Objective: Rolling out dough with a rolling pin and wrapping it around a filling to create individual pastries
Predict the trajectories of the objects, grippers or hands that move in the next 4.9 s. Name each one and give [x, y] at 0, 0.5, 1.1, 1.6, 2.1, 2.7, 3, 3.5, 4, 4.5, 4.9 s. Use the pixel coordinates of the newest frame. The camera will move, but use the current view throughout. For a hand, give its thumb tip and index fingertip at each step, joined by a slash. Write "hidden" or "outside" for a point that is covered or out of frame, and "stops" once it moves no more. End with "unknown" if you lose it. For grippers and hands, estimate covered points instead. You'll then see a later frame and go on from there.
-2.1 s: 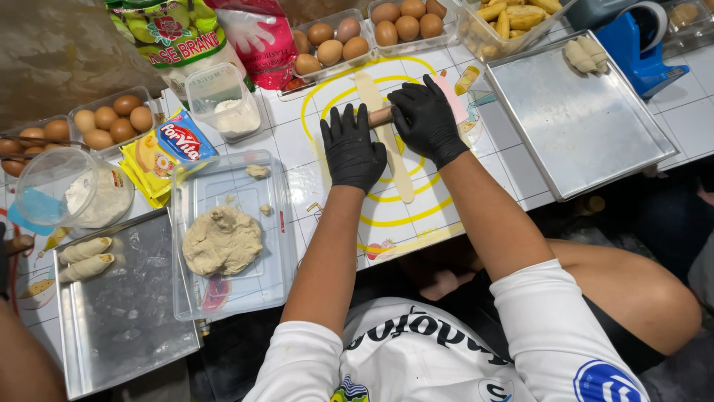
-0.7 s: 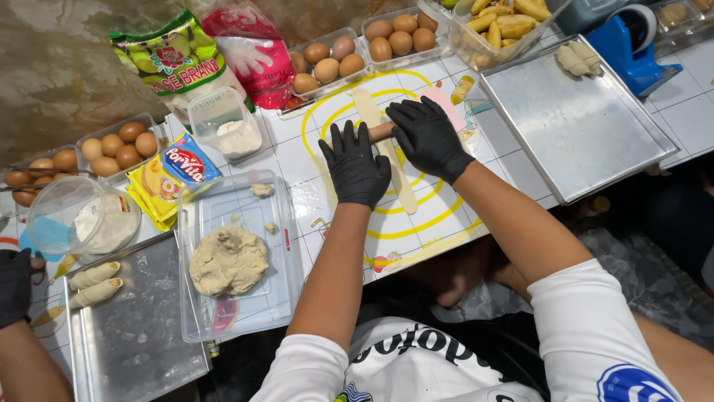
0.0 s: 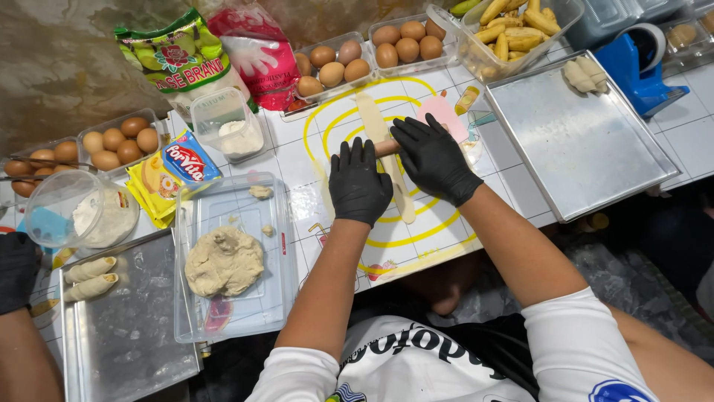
wooden rolling pin: [389, 146] [390, 145] [388, 146] [386, 149] [384, 136] [378, 126] [386, 148] [375, 121] [371, 111] [375, 118] [377, 129]
left hand: [382, 175]/[368, 141] [377, 173]/[368, 139] [375, 172]/[365, 138] [382, 209]/[370, 170] [377, 222]/[362, 192] stops
right hand: [400, 151]/[391, 130] [399, 150]/[391, 128] [396, 149]/[388, 121] [396, 158]/[389, 127] [372, 153]/[366, 120] [353, 137]/[360, 93] [369, 186]/[373, 138] [345, 130]/[356, 77] [336, 103]/[350, 49] [346, 128]/[356, 75] [353, 152]/[361, 102]

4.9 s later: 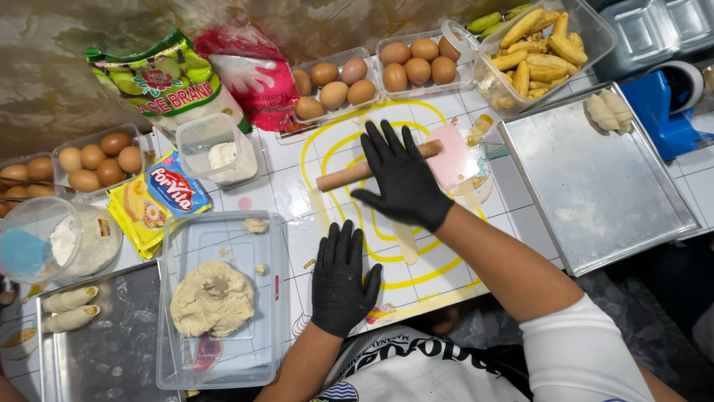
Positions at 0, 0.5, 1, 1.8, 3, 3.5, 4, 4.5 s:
wooden rolling pin: [379, 166] [379, 163] [386, 177] [385, 172] [392, 186] [391, 186] [395, 202] [402, 219]
right hand: [352, 191]/[363, 136] [352, 188]/[361, 136] [363, 212]/[371, 160] [359, 195]/[370, 148] [400, 217]/[376, 170] [397, 218]/[372, 169] [407, 240]/[378, 191] [419, 268]/[389, 214]

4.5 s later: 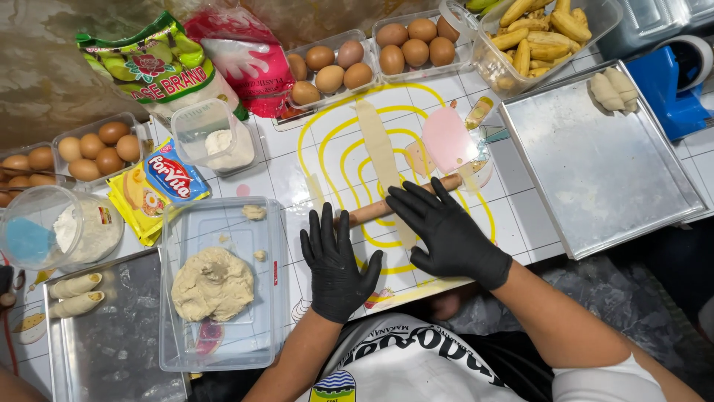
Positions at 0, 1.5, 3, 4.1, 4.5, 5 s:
wooden rolling pin: [399, 202] [398, 209] [403, 218] [407, 228] [413, 248] [409, 245]
right hand: [417, 252]/[386, 198] [415, 253]/[382, 196] [417, 258]/[389, 199] [419, 270]/[392, 210] [434, 302]/[402, 242] [426, 298]/[398, 233]

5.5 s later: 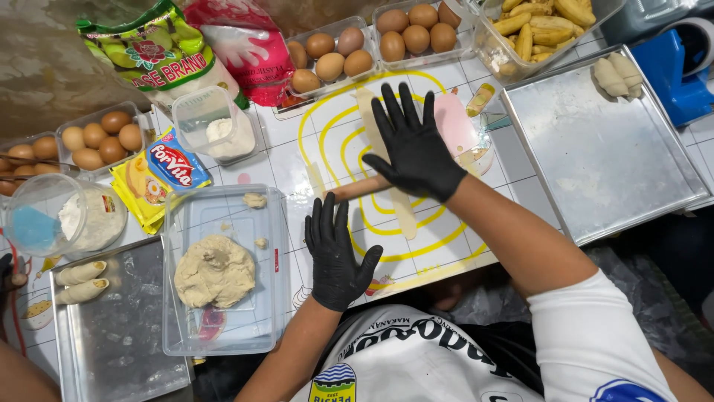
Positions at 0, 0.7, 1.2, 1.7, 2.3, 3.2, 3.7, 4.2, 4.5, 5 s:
wooden rolling pin: [390, 179] [380, 150] [369, 113] [363, 96] [364, 102] [377, 141] [372, 128] [375, 144] [379, 157] [386, 180]
left hand: [382, 247]/[345, 202] [387, 249]/[352, 204] [387, 248]/[352, 204] [387, 248]/[352, 203] [386, 247]/[351, 204] [388, 247]/[354, 202] [387, 247]/[354, 202] [388, 247]/[355, 202] stops
right hand: [366, 157]/[375, 101] [386, 184]/[379, 147] [349, 122]/[358, 63] [334, 88]/[343, 31] [338, 98]/[352, 38] [372, 194]/[379, 136] [360, 170]/[370, 112] [379, 168]/[375, 122] [391, 193]/[379, 152] [408, 201]/[392, 164]

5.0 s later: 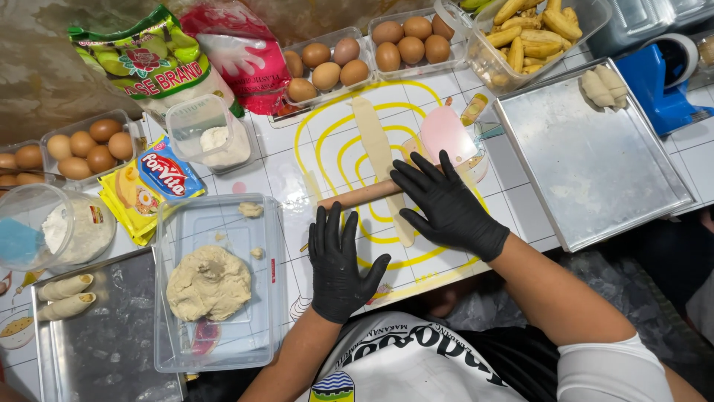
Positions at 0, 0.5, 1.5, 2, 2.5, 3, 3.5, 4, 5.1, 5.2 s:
wooden rolling pin: [382, 189] [393, 198] [401, 213] [402, 218] [405, 231] [406, 245] [403, 245] [435, 156] [450, 149] [450, 150]
left hand: [387, 256]/[355, 214] [386, 251]/[353, 210] [385, 252]/[361, 222] [384, 254]/[364, 222] [382, 265]/[373, 243] [383, 269]/[374, 267] [375, 279]/[363, 259] [406, 257]/[403, 240] [409, 241]/[404, 238] [409, 240]/[403, 237]
right hand: [404, 209]/[387, 173] [411, 216]/[396, 181] [419, 237]/[407, 205] [427, 241]/[410, 204] [434, 258]/[418, 226] [435, 260]/[428, 246] [435, 240]/[427, 223] [461, 175]/[462, 157] [467, 175]/[472, 154] [467, 175]/[472, 155]

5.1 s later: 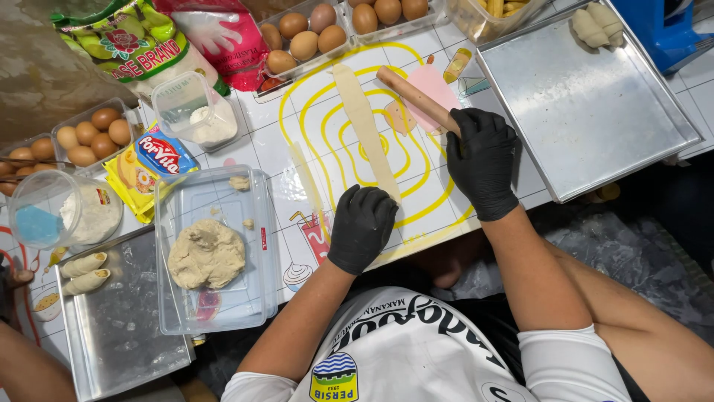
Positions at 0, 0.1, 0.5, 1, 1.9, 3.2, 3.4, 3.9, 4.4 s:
long flat dough strip: [367, 136] [367, 136] [367, 136] [367, 132] [363, 130] [356, 118] [355, 117] [351, 114] [349, 114]
left hand: [396, 206]/[391, 203] [395, 205]/[389, 202] [392, 204]/[386, 203] [390, 204]/[385, 200] [369, 200]/[373, 196] [375, 205]/[377, 197] stops
right hand: [451, 134]/[453, 111] [451, 134]/[453, 112] [434, 156]/[427, 137] [393, 204]/[383, 194] [390, 185]/[386, 180] [385, 156]/[381, 151] [387, 151]/[381, 145] [386, 135]/[379, 128] [384, 131]/[382, 128]

